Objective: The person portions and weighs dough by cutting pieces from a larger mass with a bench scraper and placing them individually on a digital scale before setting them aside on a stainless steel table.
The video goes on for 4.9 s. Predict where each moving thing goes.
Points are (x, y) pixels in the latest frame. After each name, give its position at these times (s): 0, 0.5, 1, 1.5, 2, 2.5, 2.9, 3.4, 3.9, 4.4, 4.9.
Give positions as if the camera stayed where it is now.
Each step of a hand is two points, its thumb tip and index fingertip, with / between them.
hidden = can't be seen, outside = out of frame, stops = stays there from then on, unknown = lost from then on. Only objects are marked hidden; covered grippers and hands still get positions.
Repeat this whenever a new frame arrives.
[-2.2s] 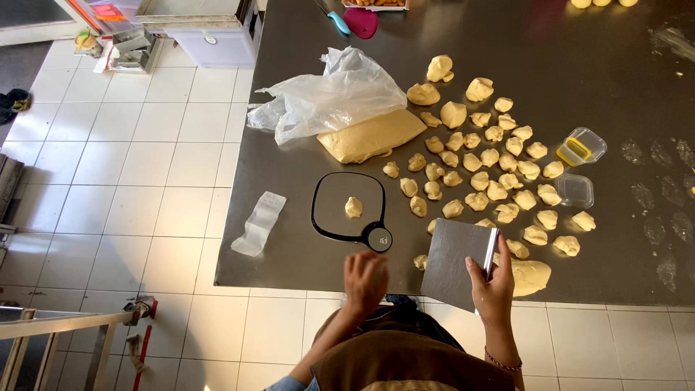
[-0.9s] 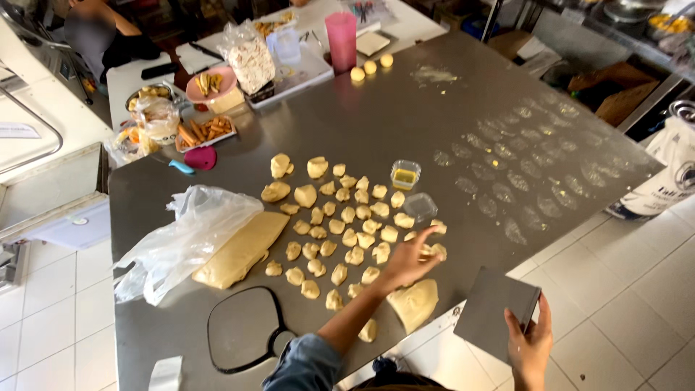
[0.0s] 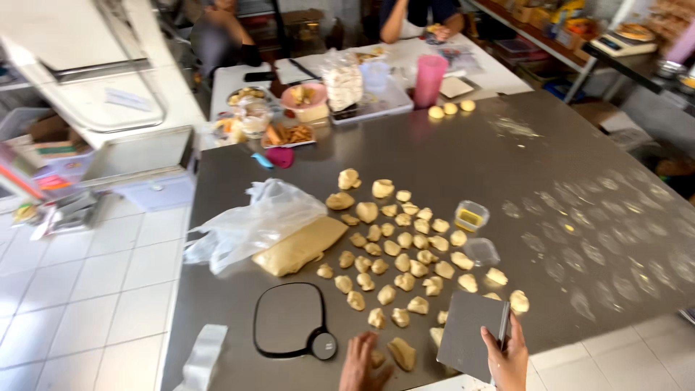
steel bench scraper: (472, 335) (429, 329) (445, 335) (441, 332) (434, 334) (438, 339) (441, 339) (447, 343) (446, 342) (448, 343) (458, 339)
small dough piece: (376, 357) (375, 356) (374, 354) (374, 353) (374, 353) (374, 352) (375, 352) hidden hidden hidden (364, 349)
left hand: (387, 363)/(373, 329) (383, 368)/(385, 356) (380, 360)/(378, 355) (375, 359)/(374, 346) (383, 364)/(375, 348) (381, 364)/(374, 354) (379, 358)/(377, 348) (380, 361)/(384, 350) (379, 360)/(379, 350) (384, 366)/(380, 356) (369, 352)/(364, 345)
right hand: (486, 328)/(508, 307) (436, 321)/(456, 297) (453, 328)/(474, 306) (450, 325)/(474, 301) (441, 328)/(463, 303) (447, 332)/(468, 310) (450, 333)/(472, 311) (455, 337)/(477, 314) (455, 337)/(476, 316) (457, 338)/(478, 315) (467, 335)/(489, 314)

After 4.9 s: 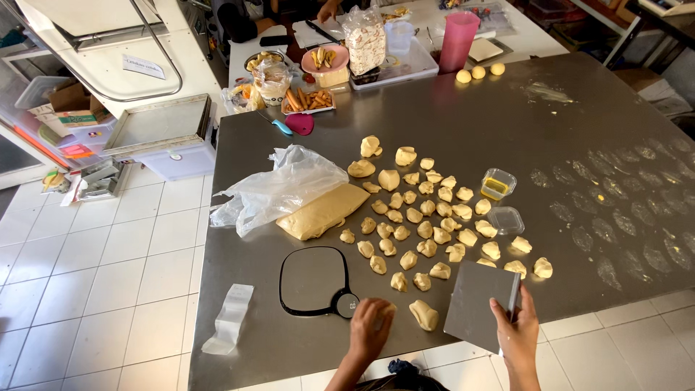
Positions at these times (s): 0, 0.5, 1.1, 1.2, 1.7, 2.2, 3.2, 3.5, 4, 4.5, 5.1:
steel bench scraper: (481, 305) (497, 292) (552, 334) (558, 338) (543, 314) (470, 309) (488, 308) (496, 304) (508, 308) (518, 308) (520, 309)
small dough piece: (388, 310) (325, 250) stops
elongated dough chunk: (424, 315) (424, 315) (424, 315) (424, 315) (424, 315) (424, 315) (424, 315) (424, 315) (429, 308) (422, 306) (418, 297)
left hand: (393, 313)/(388, 305) (362, 276)/(354, 265) (463, 300)/(457, 282) (463, 297)/(460, 286) (469, 306)/(465, 297) (449, 296)/(448, 285) (332, 262)/(320, 248) (418, 308)/(410, 287) (419, 314)/(425, 298) (420, 316)/(416, 299) (404, 299)/(404, 292)
right hand: (491, 301)/(515, 283) (510, 288)/(532, 271) (562, 329)/(593, 313) (570, 334)/(599, 315) (554, 313)/(581, 295) (475, 307)/(494, 279) (499, 306)/(525, 283) (505, 301)/(533, 279) (519, 305)/(548, 284) (527, 306)/(557, 285) (531, 308)/(563, 287)

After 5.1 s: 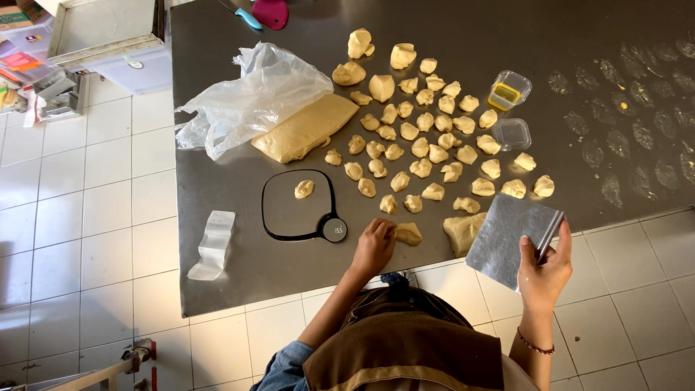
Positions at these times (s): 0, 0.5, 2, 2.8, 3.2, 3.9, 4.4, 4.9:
steel bench scraper: (513, 240) (408, 252) (458, 238) (499, 246) (587, 272) (513, 243) (413, 240) (423, 258)
small dough piece: (304, 189) (304, 189) (304, 189) (298, 185) (502, 200) (542, 214) stops
elongated dough chunk: (406, 234) (385, 237) (405, 238) (405, 238) (405, 238) (405, 238) (398, 245) hidden
left hand: (393, 234)/(393, 227) (387, 238)/(380, 225) (270, 215)/(261, 210) (310, 187)/(308, 179) (503, 190)/(498, 192) (404, 226)/(399, 210) (399, 253)/(398, 237) (329, 218)/(312, 199)
right hand: (524, 239)/(562, 217) (415, 253)/(426, 220) (465, 232)/(491, 203) (511, 242)/(547, 218) (601, 273)/(655, 261) (526, 240)/(562, 217) (419, 255)/(424, 218) (432, 250)/(454, 222)

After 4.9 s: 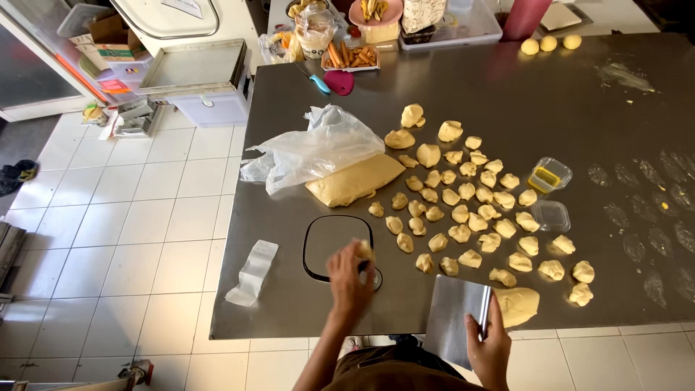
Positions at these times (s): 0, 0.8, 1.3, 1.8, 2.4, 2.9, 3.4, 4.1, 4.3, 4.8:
steel bench scraper: (457, 320) (474, 305) (479, 299) (484, 299) (480, 304) stops
small dough piece: (364, 251) (343, 249) stops
left hand: (370, 262)/(358, 241) (436, 310)/(439, 301) (433, 316)/(435, 302) (432, 311)/(430, 306) (430, 315)/(430, 303) (429, 315)/(433, 309) (424, 320)/(430, 310) (426, 318)/(428, 313) (428, 315)/(427, 310) (421, 315)/(425, 311)
right hand: (468, 314)/(493, 290) (486, 303)/(512, 281) (491, 297)/(520, 278) (496, 298)/(525, 281) (492, 302)/(519, 281) (495, 304)/(524, 285) (493, 302)/(521, 283) stops

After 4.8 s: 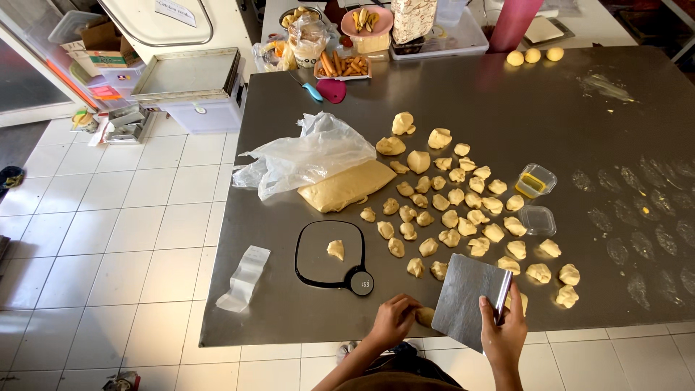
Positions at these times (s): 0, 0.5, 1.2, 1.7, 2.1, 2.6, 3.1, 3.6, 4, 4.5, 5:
steel bench scraper: (471, 302) (467, 303) (463, 305) (446, 316) (436, 316) (463, 317) (631, 365) (599, 325) (469, 311) (445, 302) (467, 317)
elongated dough chunk: (425, 316) (423, 317) (422, 316) (420, 305) (414, 300) (427, 303) (427, 303) (427, 303) (434, 297) (435, 304) (438, 306)
small dough piece: (336, 249) (336, 249) (336, 249) (336, 249) (336, 249) (343, 244) (416, 251) (404, 254) (396, 257) stops
left hand: (415, 311)/(419, 308) (413, 313)/(416, 304) (416, 314)/(417, 302) (416, 304)/(413, 295) (413, 300)/(410, 292) (352, 255)/(339, 236) (435, 249)/(428, 248) (398, 268)/(396, 261) (431, 309)/(433, 291) (429, 315)/(434, 304) (351, 250)/(341, 239)
right hand: (483, 299)/(508, 280) (478, 302)/(505, 282) (475, 303)/(499, 282) (452, 313)/(472, 283) (444, 316)/(462, 282) (475, 317)/(504, 292) (648, 382)/outside (612, 336)/(661, 332) (479, 310)/(498, 282) (452, 324)/(459, 283) (477, 311)/(502, 287)

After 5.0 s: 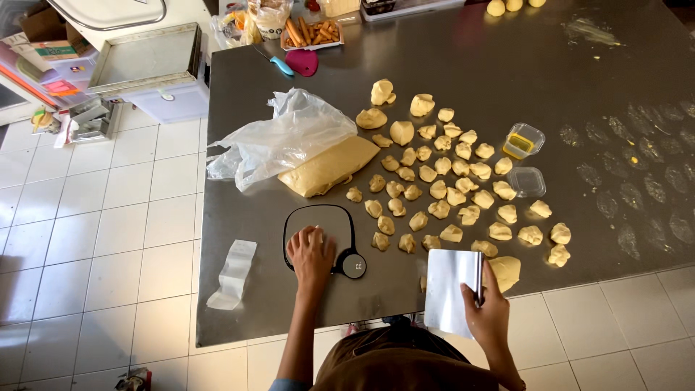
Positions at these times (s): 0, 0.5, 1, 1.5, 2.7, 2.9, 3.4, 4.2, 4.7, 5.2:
steel bench scraper: (453, 291) (469, 290) (474, 289) (460, 289) (437, 294) (440, 292) (448, 286) (458, 284) (457, 284) (516, 284)
elongated dough chunk: (424, 283) (420, 283) (416, 283) (411, 283) stops
small triangular dough piece: (316, 235) (310, 232) (310, 232) (310, 232) (310, 232) (310, 232) (310, 232) (310, 232) (310, 234) (303, 224)
left hand: (331, 238)/(319, 228) (416, 297)/(434, 282) (421, 290)/(412, 281) (412, 294)/(410, 283) (321, 236)/(318, 235) (324, 241)/(317, 233) (408, 294)/(414, 287) (402, 289)/(405, 273) (337, 246)/(326, 231) (305, 220)/(300, 223)
right hand: (463, 284)/(486, 258) (479, 285)/(505, 259) (485, 285)/(511, 259) (469, 286)/(493, 259) (445, 288)/(464, 254) (447, 288)/(467, 254) (457, 281)/(479, 253) (467, 280)/(491, 253) (466, 281)/(489, 251) (531, 282)/(562, 259)

